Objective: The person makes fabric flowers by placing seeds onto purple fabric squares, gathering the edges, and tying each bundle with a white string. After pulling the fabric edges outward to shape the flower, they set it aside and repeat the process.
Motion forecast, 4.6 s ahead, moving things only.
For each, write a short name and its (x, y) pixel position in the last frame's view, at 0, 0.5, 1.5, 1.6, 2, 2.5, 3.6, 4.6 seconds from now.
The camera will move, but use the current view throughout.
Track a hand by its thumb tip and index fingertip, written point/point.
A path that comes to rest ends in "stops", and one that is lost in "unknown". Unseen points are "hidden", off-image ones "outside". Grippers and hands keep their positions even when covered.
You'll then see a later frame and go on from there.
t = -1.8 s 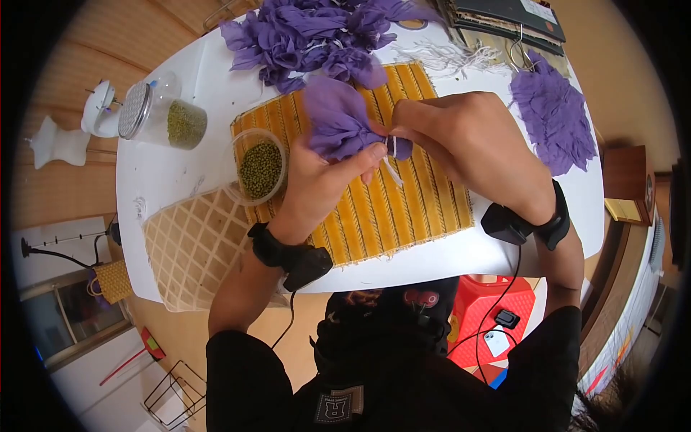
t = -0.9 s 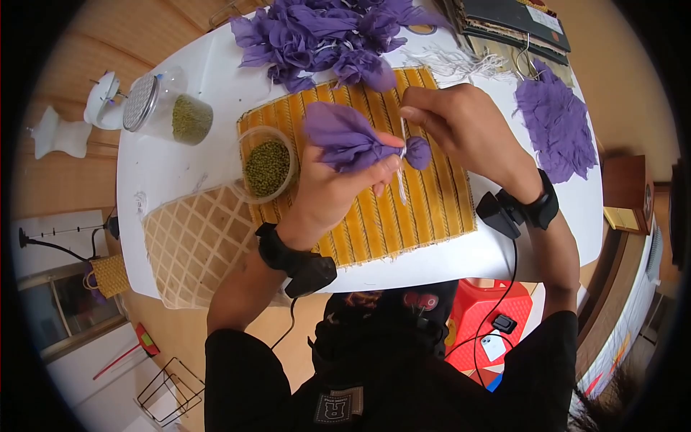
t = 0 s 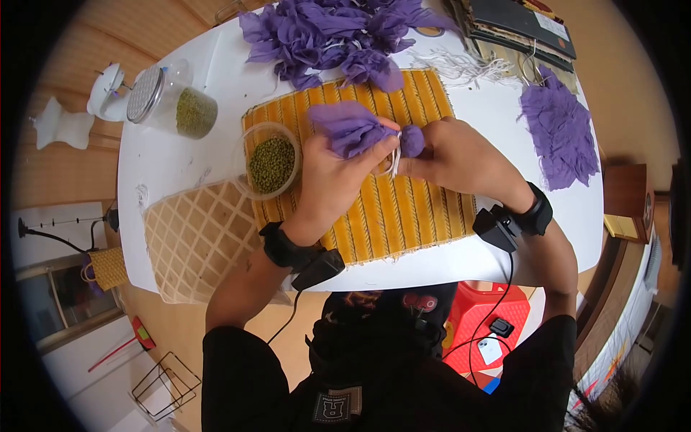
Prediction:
purple fabric bundle: (354, 130) (369, 132) (390, 146) (393, 147) (386, 141) (384, 139) (393, 139) (392, 139)
white string: (396, 154) (397, 165) (413, 184) (414, 186) (407, 185) (408, 181) (412, 173) (405, 181)
left hand: (394, 141)/(391, 130) (395, 146)/(390, 139) (395, 166)/(398, 155) (398, 167)/(397, 158) (398, 162)/(401, 160) (402, 160)/(399, 160) (406, 160)/(404, 150) (398, 159)/(397, 159)
right hand: (403, 169)/(423, 170) (407, 179)/(431, 159) (421, 201)/(423, 201) (421, 198)/(423, 198) (417, 192)/(420, 196) (412, 189)/(422, 189) (423, 175)/(430, 176) (417, 178)/(409, 167)

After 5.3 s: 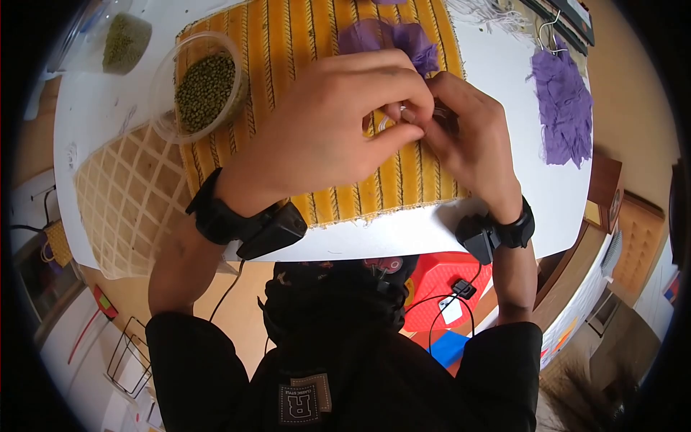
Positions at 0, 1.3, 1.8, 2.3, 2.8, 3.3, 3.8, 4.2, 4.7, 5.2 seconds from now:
purple fabric bundle: (399, 48) (404, 57) (401, 55) (401, 54) (400, 57) (404, 56) (405, 58) (411, 59) (406, 59) (412, 68)
white string: (395, 116) (407, 116) (406, 114) (402, 106) (399, 102) (394, 112) (399, 115) (400, 111) (409, 111) (412, 103)
left hand: (407, 123)/(418, 111) (390, 115)/(394, 100) (385, 105)/(390, 97) (387, 101)/(386, 95) (379, 103)/(380, 99) (385, 113)/(391, 98) (388, 109)/(393, 96) (394, 105)/(391, 91) (396, 108)/(388, 95) (391, 102)/(395, 75)
right hand: (415, 117)/(417, 101) (417, 109)/(420, 98) (412, 110)/(417, 100) (415, 104)/(419, 96) (404, 118)/(415, 95) (405, 122)/(419, 100) (410, 119)/(414, 101) (410, 122)/(414, 104) (411, 116)/(406, 99) (433, 113)/(429, 110)

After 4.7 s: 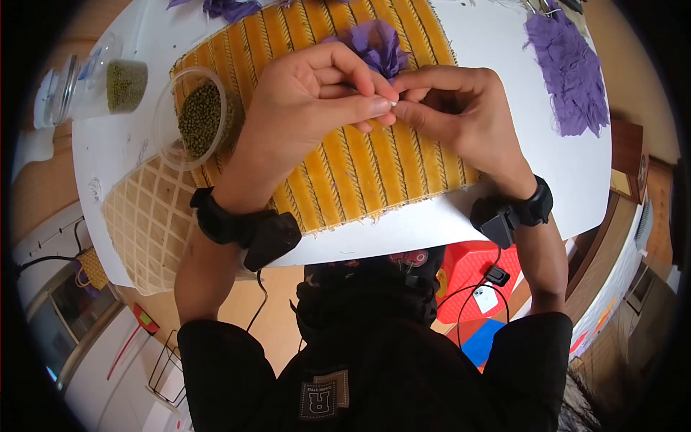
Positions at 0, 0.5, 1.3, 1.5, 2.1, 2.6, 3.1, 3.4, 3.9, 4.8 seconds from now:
purple fabric bundle: (378, 52) (386, 60) (389, 63) (387, 65) (372, 62) (385, 83) (384, 77) (390, 73) (383, 68) (367, 68)
left hand: (377, 104)/(365, 92) (372, 98)/(370, 70) (369, 106)/(369, 80) (368, 106)/(370, 77) (356, 120)/(375, 109) (352, 122)/(372, 81) (357, 133)/(364, 85) (372, 130)/(370, 78) (364, 113)/(354, 121) (360, 116)/(377, 113)
right hand: (398, 108)/(390, 92) (418, 100)/(413, 98) (417, 88)/(415, 77) (422, 86)/(414, 73) (424, 101)/(393, 92) (428, 96)/(407, 72) (430, 84)/(431, 67) (427, 79)/(422, 65) (419, 87)/(419, 75) (411, 105)/(404, 94)

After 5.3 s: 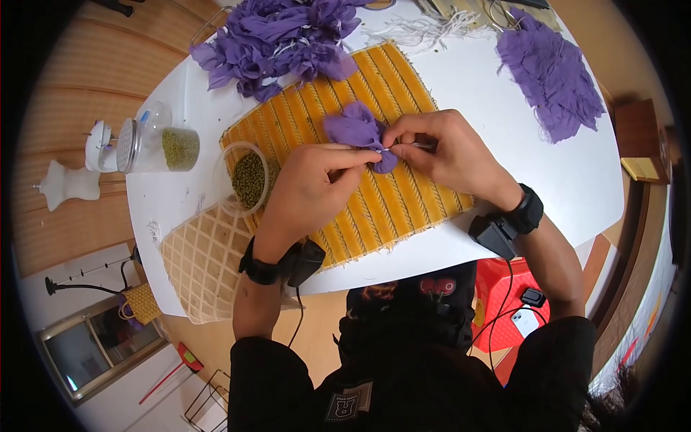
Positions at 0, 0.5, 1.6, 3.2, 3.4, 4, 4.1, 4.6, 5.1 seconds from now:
purple fabric bundle: (360, 132) (381, 129) hidden hidden hidden hidden hidden hidden hidden
purple fabric square: hidden hidden hidden (534, 56) (532, 56) (532, 48) (526, 56) (352, 120) (384, 16)
left hand: (358, 169)/(373, 158) (362, 174)/(356, 163) (393, 150)/(398, 135) (391, 159)/(399, 159) (392, 158)/(399, 159) (385, 151)/(398, 148) (375, 139)/(393, 137) (302, 111)/(345, 95) (316, 101)/(374, 101)
right hand: (401, 152)/(393, 144) (408, 130)/(412, 125) (440, 94)/(434, 93) (539, 52)/(545, 55) (526, 62)/(532, 61) (571, 14)/(560, 25) outside outside outside

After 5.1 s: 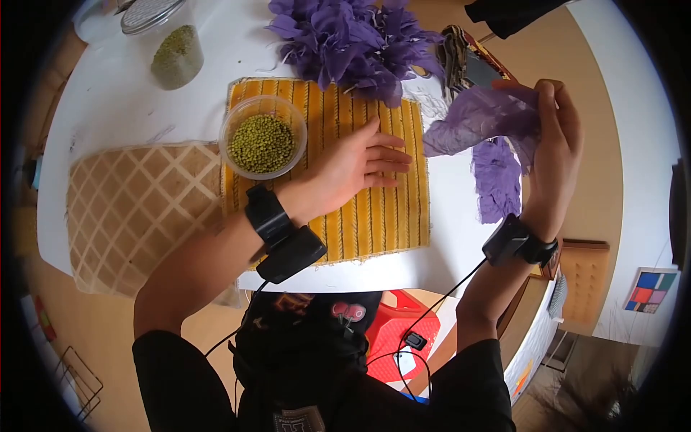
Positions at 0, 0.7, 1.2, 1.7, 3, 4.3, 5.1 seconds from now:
purple fabric square: (486, 117) (368, 186) (349, 225) (373, 179) (362, 197) (369, 193) (355, 226)
pinch of green seeds: hidden hidden (252, 153) (359, 96) (380, 169) (384, 174) (379, 172)
left hand: (377, 117)/(405, 143) (368, 122)/(394, 135) (363, 168)/(370, 120) (367, 114)/(390, 127) (366, 115)/(396, 143) (369, 123)/(401, 135) (350, 196)/(363, 162)
right hand: (547, 85)/(525, 89) (378, 124)/(372, 110) (265, 151)/(249, 140) (347, 122)/(340, 116) (383, 172)/(378, 164) (395, 156)/(385, 147) (265, 150)/(257, 144)

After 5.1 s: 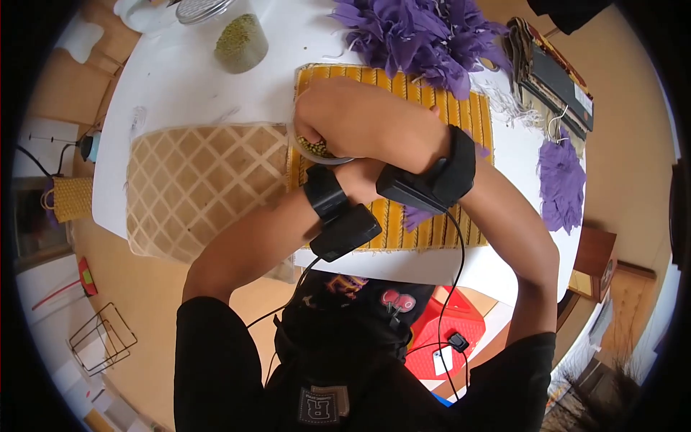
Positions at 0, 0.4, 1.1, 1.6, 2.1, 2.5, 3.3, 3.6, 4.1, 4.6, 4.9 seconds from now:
purple fabric square: (416, 216) (433, 178) (430, 182) (428, 183) (443, 175) (443, 173) (454, 184) (460, 188) (467, 176) (458, 167) (459, 161)
pinch of green seeds: (443, 164) (440, 163) (435, 164) (435, 164) (445, 161) (448, 161) (459, 169) (463, 174) hidden hidden hidden
pinch of green seeds: (314, 145) (385, 86) (460, 158) (455, 167) hidden hidden hidden hidden hidden hidden hidden
left hand: (413, 185)/(429, 153) (445, 120)/(470, 131) (431, 108)/(461, 139) (429, 107)/(459, 139) (440, 105)/(471, 140) (438, 105)/(465, 140) (462, 148)/(469, 150) (459, 162)/(468, 141) (437, 173)/(468, 152) (430, 166)/(431, 144) (441, 167)/(435, 156)
right hand: (330, 134)/(322, 128) (386, 112)/(375, 102) (459, 165)/(452, 156) (464, 162)/(453, 157) (489, 168)/(485, 150) (472, 195)/(474, 168) (476, 201)/(476, 192) (476, 216)/(476, 209) (475, 221)/(491, 207) (461, 214)/(482, 179) (474, 191)/(481, 183)

